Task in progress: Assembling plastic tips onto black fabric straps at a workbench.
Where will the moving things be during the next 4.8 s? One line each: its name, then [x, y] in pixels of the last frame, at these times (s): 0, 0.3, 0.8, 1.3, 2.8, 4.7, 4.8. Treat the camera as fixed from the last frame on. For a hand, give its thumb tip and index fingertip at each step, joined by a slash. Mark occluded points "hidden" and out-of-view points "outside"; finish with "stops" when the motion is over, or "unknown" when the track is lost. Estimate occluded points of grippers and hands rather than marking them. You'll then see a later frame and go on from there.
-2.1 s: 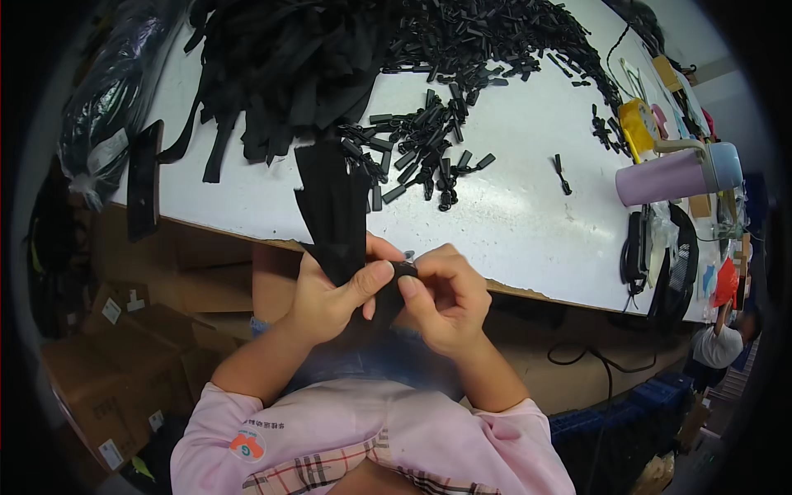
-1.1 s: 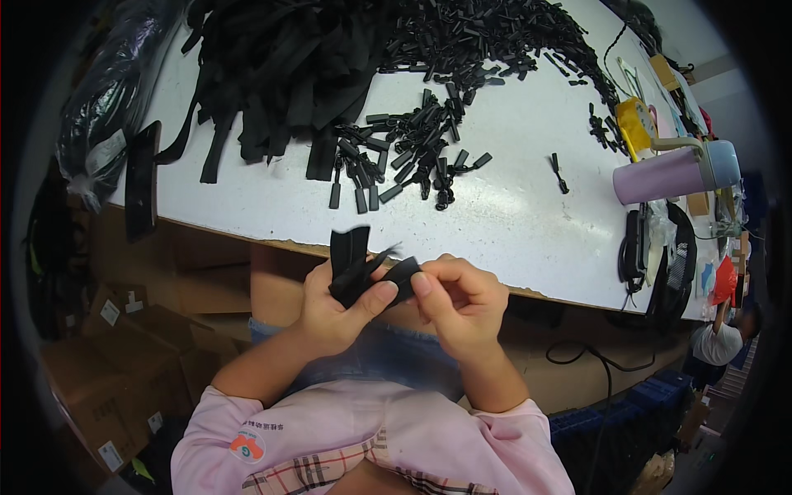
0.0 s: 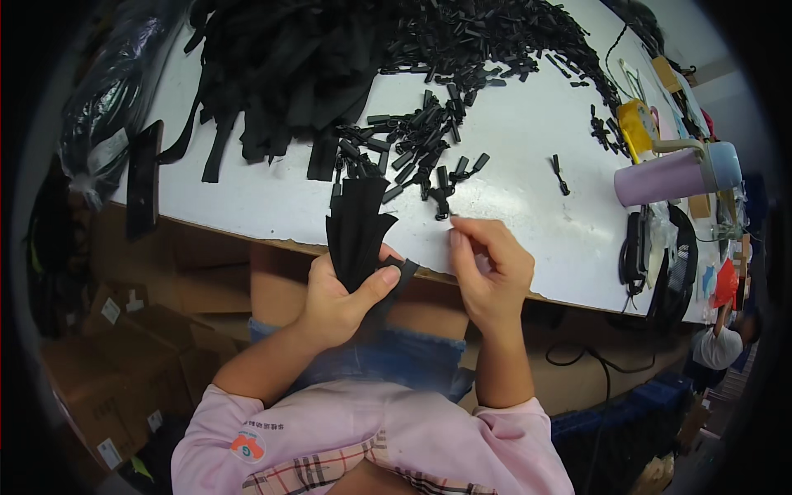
small bundle of black zipper straps: [358, 245] [363, 256] [352, 249] [352, 254] [370, 316] [381, 323] [382, 306]
black zipper pull: [445, 213] [406, 248] [398, 241] [387, 227] hidden hidden hidden
left hand: [395, 273]/[396, 263] [401, 274]/[402, 260] [395, 268]/[393, 258] [389, 265]/[392, 237] [399, 302]/[401, 280] [397, 300]/[391, 276] [391, 287]/[389, 269]
right hand: [456, 241]/[456, 223] [421, 270]/[419, 255] [416, 269]/[413, 257] [405, 273]/[410, 252] [418, 285]/[411, 287] [408, 282]/[409, 279] [413, 269]/[415, 262]

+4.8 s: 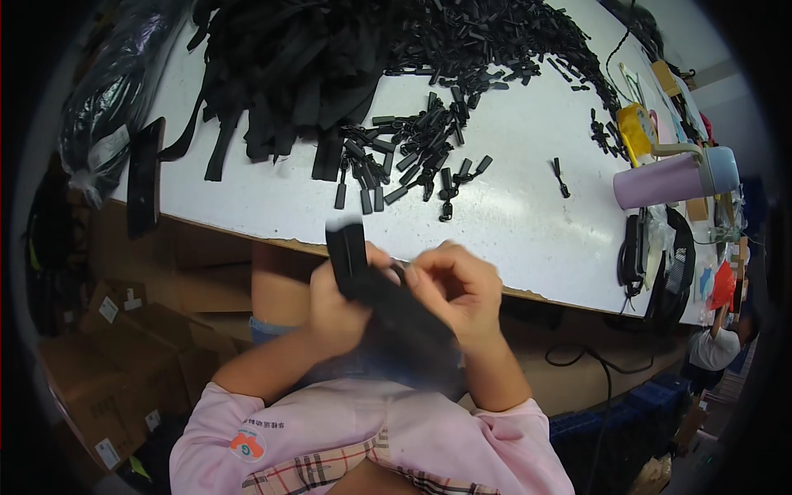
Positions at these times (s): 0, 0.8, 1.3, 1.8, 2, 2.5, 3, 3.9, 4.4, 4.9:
small bundle of black zipper straps: [384, 303] [366, 254] [364, 258] [356, 258] [353, 265] [358, 249] [359, 247] [349, 264] [362, 276] [367, 264]
black zipper pull: [447, 210] [415, 233] [411, 237] [402, 234] [408, 253] [406, 255] [404, 258] [403, 273] [401, 264] [407, 264]
left hand: [393, 285]/[391, 267] [400, 270]/[399, 256] [403, 268]/[400, 253] [394, 268]/[394, 243] [394, 267]/[395, 244] [395, 272]/[406, 256] [395, 264]/[403, 243] [393, 278]/[396, 259] [395, 292]/[393, 273] [397, 291]/[397, 276]
right hand: [415, 267]/[416, 260] [420, 264]/[419, 249] [420, 266]/[426, 254] [409, 270]/[414, 255] [410, 272]/[416, 260] [416, 275]/[418, 273] [410, 267]/[417, 264] [407, 284]/[416, 274] [413, 288]/[415, 268] [412, 280]/[418, 268]

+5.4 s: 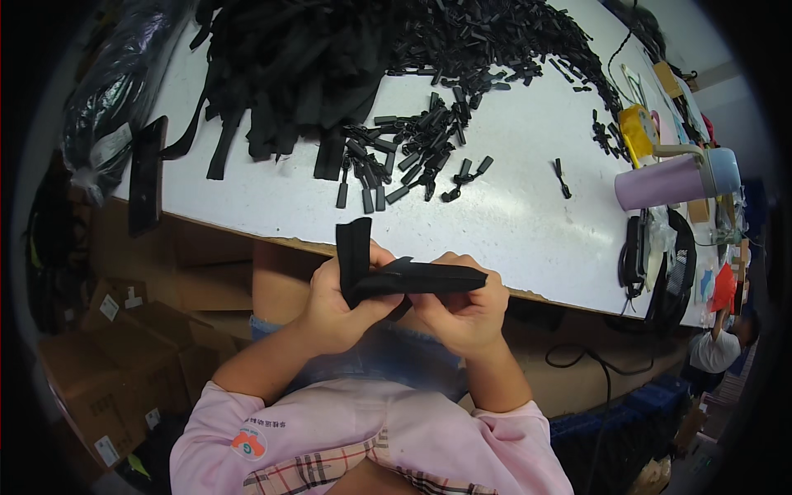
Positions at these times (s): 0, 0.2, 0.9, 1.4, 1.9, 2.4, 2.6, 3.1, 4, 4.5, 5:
small bundle of black zipper straps: [364, 275] [360, 284] [352, 257] [316, 234] [215, 142] [192, 91] hidden hidden hidden hidden hidden
thick bundle of black zipper straps: hidden hidden hidden hidden [280, 82] [322, 39] outside outside outside [292, 225] [317, 232]
left hand: [397, 295]/[397, 274] [387, 292]/[385, 273] [373, 274]/[385, 298] [331, 261]/[351, 297] [223, 147]/[236, 139] [216, 79]/[229, 81] [304, 75]/[281, 18] [381, 55]/[381, 31] outside [248, 108]/[255, 95] [359, 271]/[372, 274]
right hand: [414, 291]/[417, 275] [393, 305]/[397, 296] [408, 327]/[404, 318] [389, 255]/[384, 221] [285, 123]/[248, 104] [308, 56]/[307, 40] [314, 9]/outside outside unknown

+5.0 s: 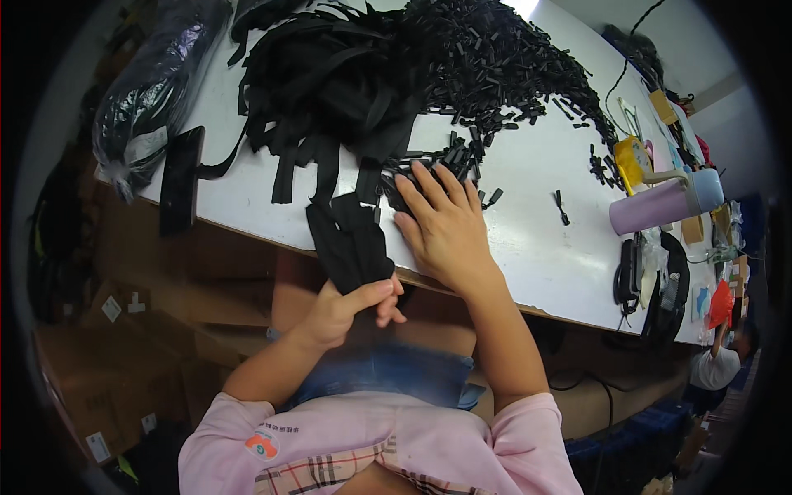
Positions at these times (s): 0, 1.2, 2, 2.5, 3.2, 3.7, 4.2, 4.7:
thick bundle of black zipper straps: [353, 247] [346, 294] [363, 258] [361, 256] [355, 259] [361, 258] [356, 266] [346, 249]
small heap of black zipper pulls: [439, 171] [457, 191] stops
black zipper pull: hidden hidden [444, 218] [414, 270] [418, 280] [420, 284] [420, 288] hidden
left hand: [389, 282]/[398, 287] [408, 312]/[409, 300] [404, 295]/[407, 280] [409, 288]/[409, 267] [411, 289]/[411, 267] [412, 291]/[417, 273] [409, 295]/[413, 277] [404, 282]/[404, 274]
right hand: [407, 217]/[407, 179] [428, 296]/[425, 287] [450, 248]/[440, 229] [424, 284]/[427, 271] [423, 293]/[426, 286] [424, 293]/[426, 292] [424, 298]/[420, 296] [404, 322]/[418, 316]

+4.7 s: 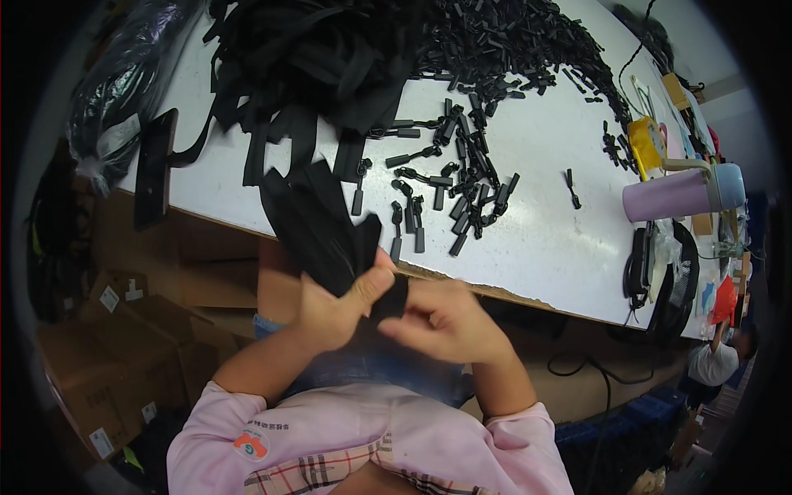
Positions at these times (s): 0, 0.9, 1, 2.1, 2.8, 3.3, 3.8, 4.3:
thick bundle of black zipper straps: [324, 235] [339, 321] [339, 324] [355, 245] [340, 238] [351, 246] [342, 244] [344, 242]
black zipper pull: [396, 240] [396, 240] [396, 240] [416, 250] [408, 267] [409, 246] [415, 255] [415, 251]
left hand: [391, 275]/[391, 265] [394, 304]/[394, 282] [393, 305]/[396, 287] [401, 278]/[400, 260] [397, 277]/[396, 250] [401, 282]/[406, 257] stops
right hand: [392, 319]/[408, 312] [412, 289]/[409, 287] [412, 289]/[410, 287] [423, 275]/[425, 263] [417, 276]/[420, 271] [421, 276]/[422, 279] [419, 275]/[419, 267] [412, 279]/[414, 274]

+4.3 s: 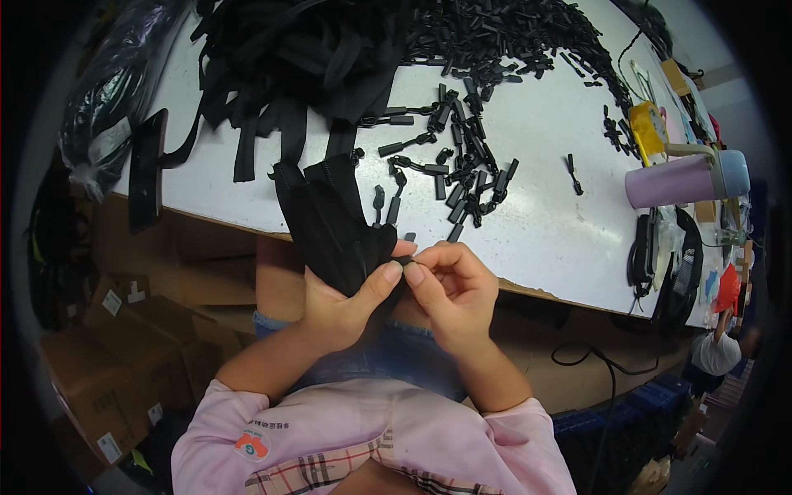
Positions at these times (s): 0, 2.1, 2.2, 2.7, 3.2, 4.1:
thick bundle of black zipper straps: [337, 235] [353, 228] [364, 237] [315, 243] [304, 228] [336, 229]
black zipper pull: [395, 204] [395, 204] [395, 204] [395, 204] [390, 186] [410, 232]
left hand: [396, 270]/[400, 243] [391, 266]/[394, 250] [399, 288]/[401, 262] [391, 284]/[382, 261] [356, 251]/[361, 234] [392, 263]/[389, 244]
right hand: [408, 272]/[410, 267] [400, 286]/[406, 263] [400, 270]/[405, 254] [399, 284]/[400, 279] [396, 185]/[402, 180] [413, 260]/[407, 249]

